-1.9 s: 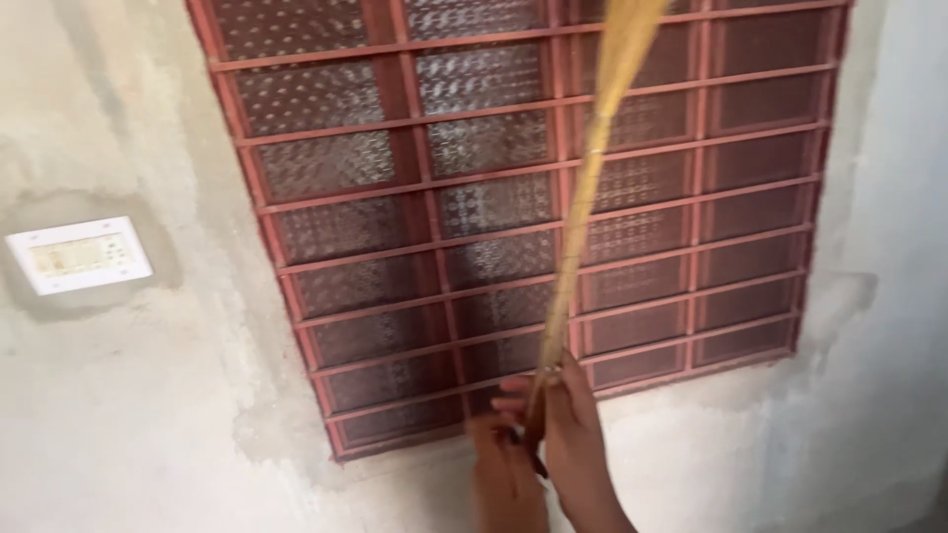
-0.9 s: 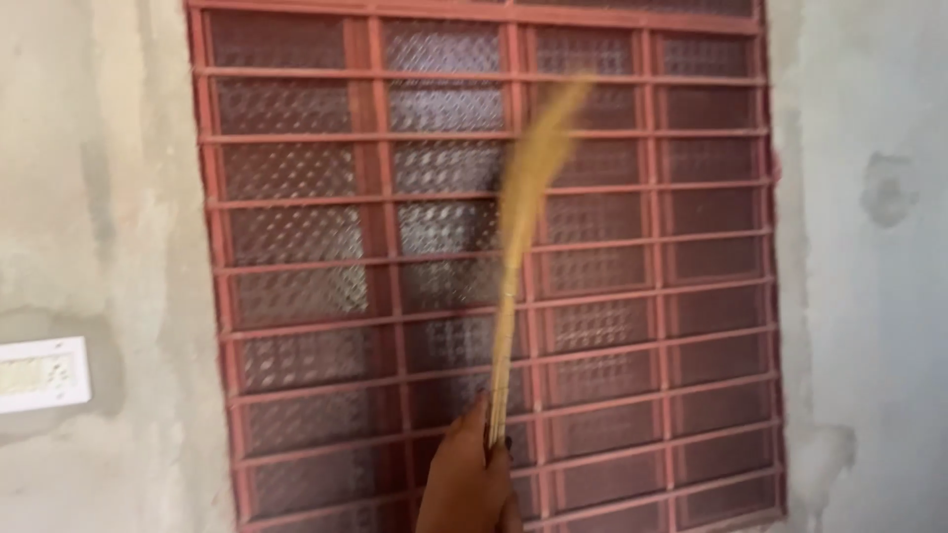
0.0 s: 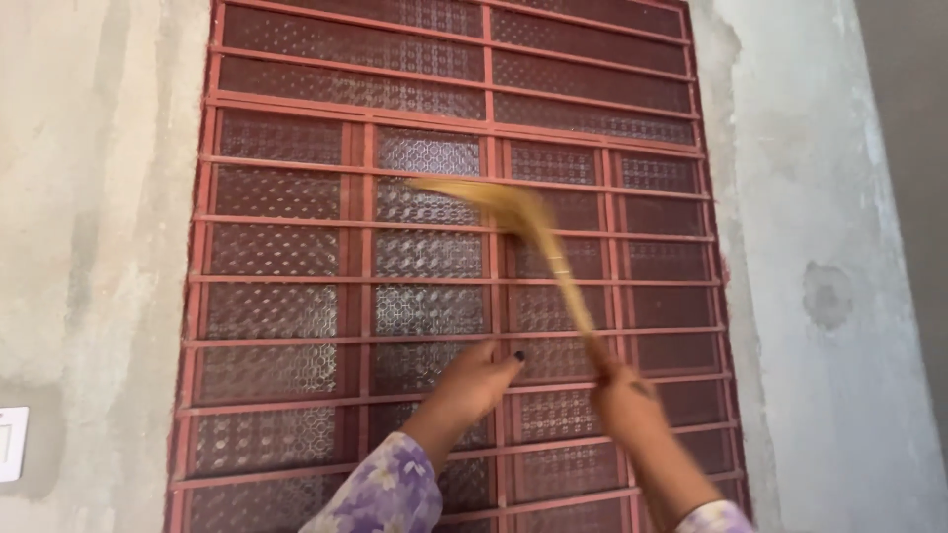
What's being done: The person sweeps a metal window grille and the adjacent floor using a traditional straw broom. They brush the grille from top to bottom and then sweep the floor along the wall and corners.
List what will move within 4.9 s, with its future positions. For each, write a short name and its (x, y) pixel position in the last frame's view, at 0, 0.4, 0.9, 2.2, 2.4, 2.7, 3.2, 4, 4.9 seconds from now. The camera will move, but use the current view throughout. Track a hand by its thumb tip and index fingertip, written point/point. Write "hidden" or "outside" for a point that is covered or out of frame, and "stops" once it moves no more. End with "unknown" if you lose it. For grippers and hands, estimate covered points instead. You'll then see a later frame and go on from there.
straw broom: (567, 289) (525, 308) (486, 318) (721, 294) (919, 306) (915, 259) (821, 320) (663, 329) (663, 312)
left hand: (519, 357)/(495, 341) (510, 278)/(489, 286) (452, 291)/(383, 282) (638, 274)/(563, 252) (705, 246)/(624, 218) (790, 250)/(706, 221) (810, 269)/(749, 212) (620, 284)/(570, 243) (520, 306)/(474, 268)
right hand: (602, 364)/(595, 358) (559, 398)/(560, 379) (578, 393)/(573, 396) (822, 366)/(797, 347) outside outside (887, 355)/(810, 306) (741, 366)/(687, 326) (752, 355)/(706, 326)

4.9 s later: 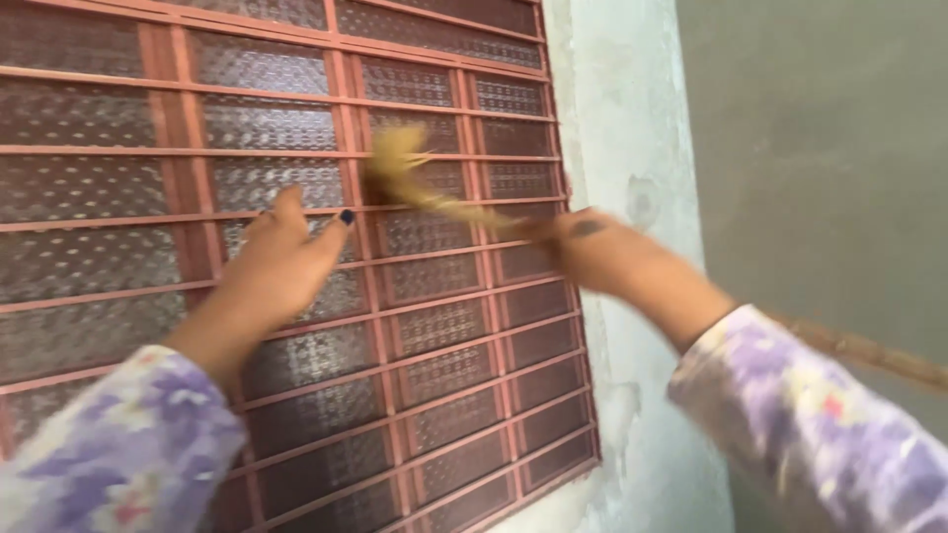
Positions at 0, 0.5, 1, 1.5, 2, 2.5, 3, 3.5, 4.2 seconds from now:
straw broom: (481, 218) (286, 192) (251, 129) (241, 255) (307, 308) (315, 398) (370, 482) (403, 504) outside
left hand: (341, 223)/(291, 189) (291, 236)/(239, 172) (236, 292)/(163, 237) (122, 355)/(41, 301) (117, 394)/(42, 348) (142, 475)/(66, 438) (185, 487)/(118, 468) (298, 488)/(222, 474) outside
right hand: (552, 247)/(519, 227) (354, 217)/(326, 186) (326, 162)/(337, 174) (322, 276)/(285, 263) (381, 351)/(378, 329) (410, 431)/(378, 409) (440, 486)/(409, 472) outside/(477, 507) outside

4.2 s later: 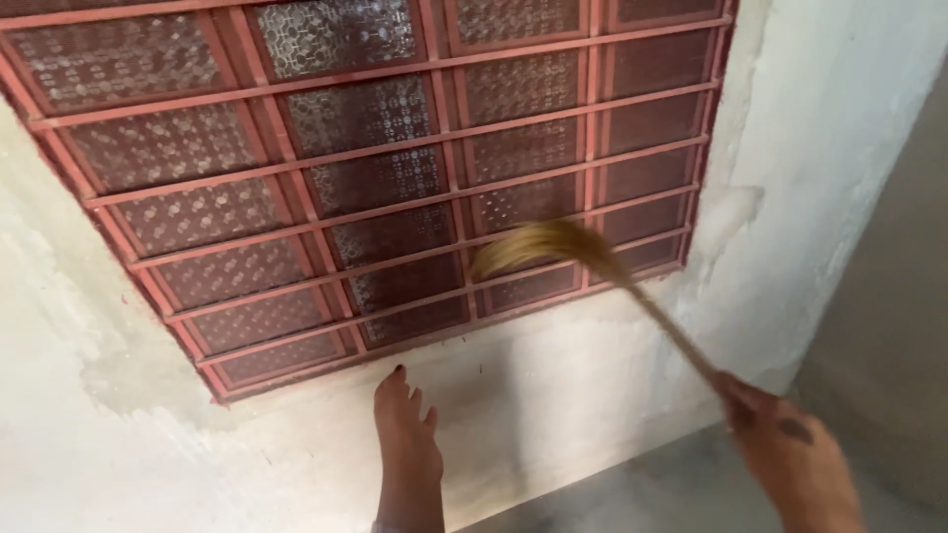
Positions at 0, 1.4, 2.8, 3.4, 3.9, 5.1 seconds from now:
straw broom: (659, 317) (556, 316) (667, 323) (559, 376) (514, 398) (277, 471)
left hand: (399, 371)/(393, 372) (449, 320)/(455, 317) (472, 338)/(435, 350) (489, 331)/(443, 318) (477, 343)/(435, 328) (250, 431)/(189, 433)
right hand: (735, 410)/(725, 380) (605, 345)/(581, 324) (712, 376)/(716, 385) (613, 423)/(595, 400) (539, 429)/(532, 424) (317, 485)/(290, 453)

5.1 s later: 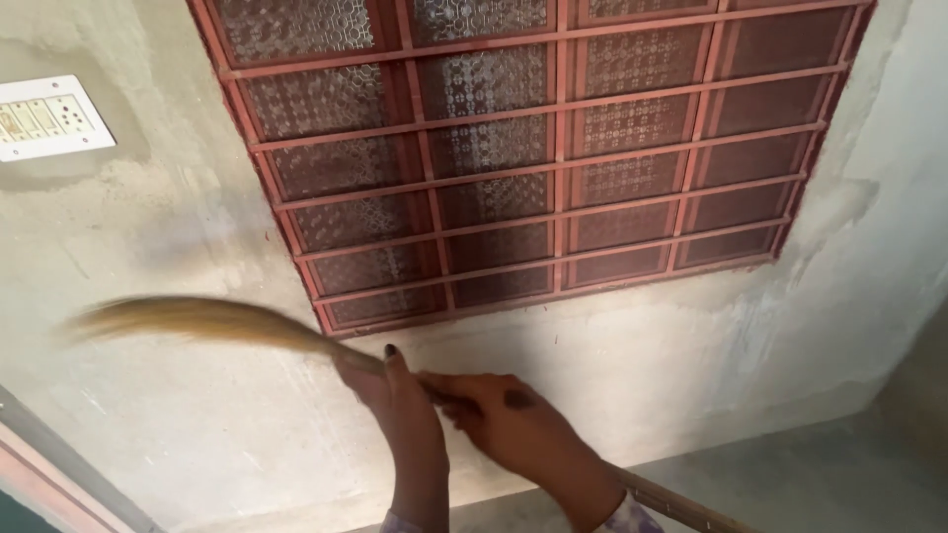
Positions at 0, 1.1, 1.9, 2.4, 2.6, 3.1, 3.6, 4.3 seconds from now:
straw broom: (422, 388) (662, 274) (798, 281) outside (883, 238) outside (810, 337) (857, 289)
left hand: (393, 354)/(337, 352) (604, 263)/(564, 247) (713, 225)/(650, 226) (771, 221)/(745, 207) (783, 225)/(764, 206) (766, 216)/(708, 201) (766, 228)/(753, 211) (691, 248)/(694, 244)
right hand: (457, 404)/(431, 375) (726, 335)/(707, 290) (870, 331)/(835, 287) outside (935, 285)/(926, 254) outside (904, 373)/(873, 346) (921, 345)/(902, 328)

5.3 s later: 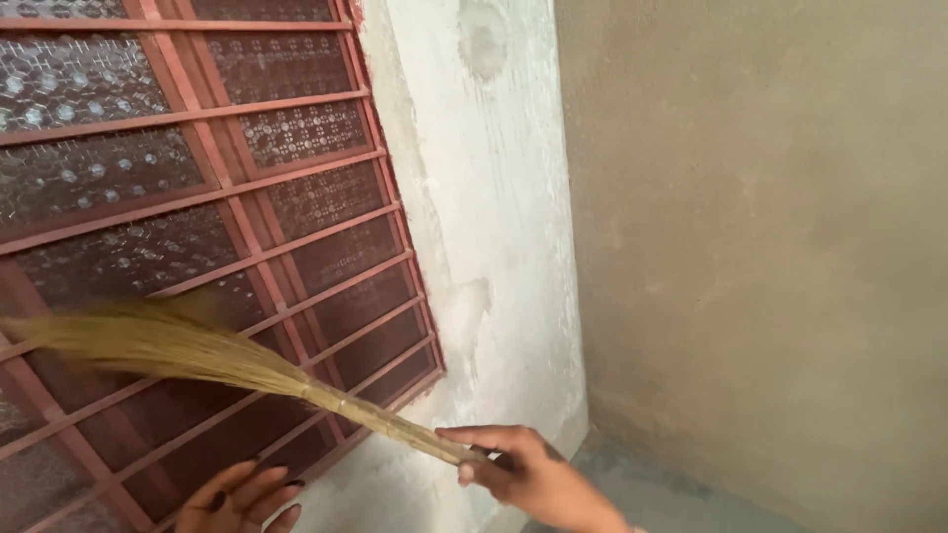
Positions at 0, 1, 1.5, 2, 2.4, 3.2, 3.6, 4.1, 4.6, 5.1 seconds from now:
straw broom: (388, 423) (396, 364) (401, 269) (475, 201) (317, 307) (324, 209) (372, 140) (327, 112) outside outside
left hand: (216, 481)/(250, 466) (187, 483)/(229, 463) (125, 299)/(143, 301) (115, 256)/(182, 255) (112, 268)/(131, 274) (44, 313)/(92, 289) outside/(31, 154) outside outside outside
right hand: (474, 472)/(442, 436) (472, 401)/(453, 368) (466, 323)/(457, 293) (519, 271)/(510, 247) (414, 342)/(396, 304) (409, 282)/(398, 243) (425, 204)/(421, 175) (426, 179)/(415, 142) (456, 38)/(457, 17) outside

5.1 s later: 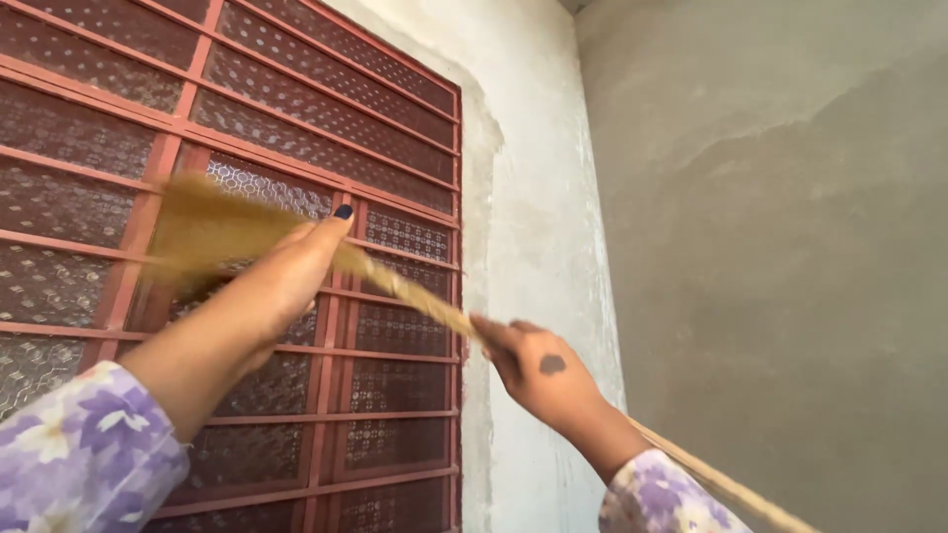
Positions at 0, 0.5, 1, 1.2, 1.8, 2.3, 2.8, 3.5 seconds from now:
straw broom: (422, 301) (558, 272) (361, 251) (335, 260) (455, 206) (429, 219) (366, 147) (491, 134)
left hand: (343, 213)/(353, 230) (339, 239)/(312, 237) (308, 226)/(308, 260) (300, 222)/(318, 231) (329, 184)/(329, 197) (345, 176)/(339, 193) (362, 211)/(295, 194) (327, 220)/(264, 205)
right hand: (494, 354)/(478, 323) (575, 310)/(574, 305) (406, 294)/(416, 283) (378, 303)/(398, 274) (575, 324)/(542, 275) (504, 290)/(482, 251) (506, 252)/(472, 207) (608, 137)/(574, 124)

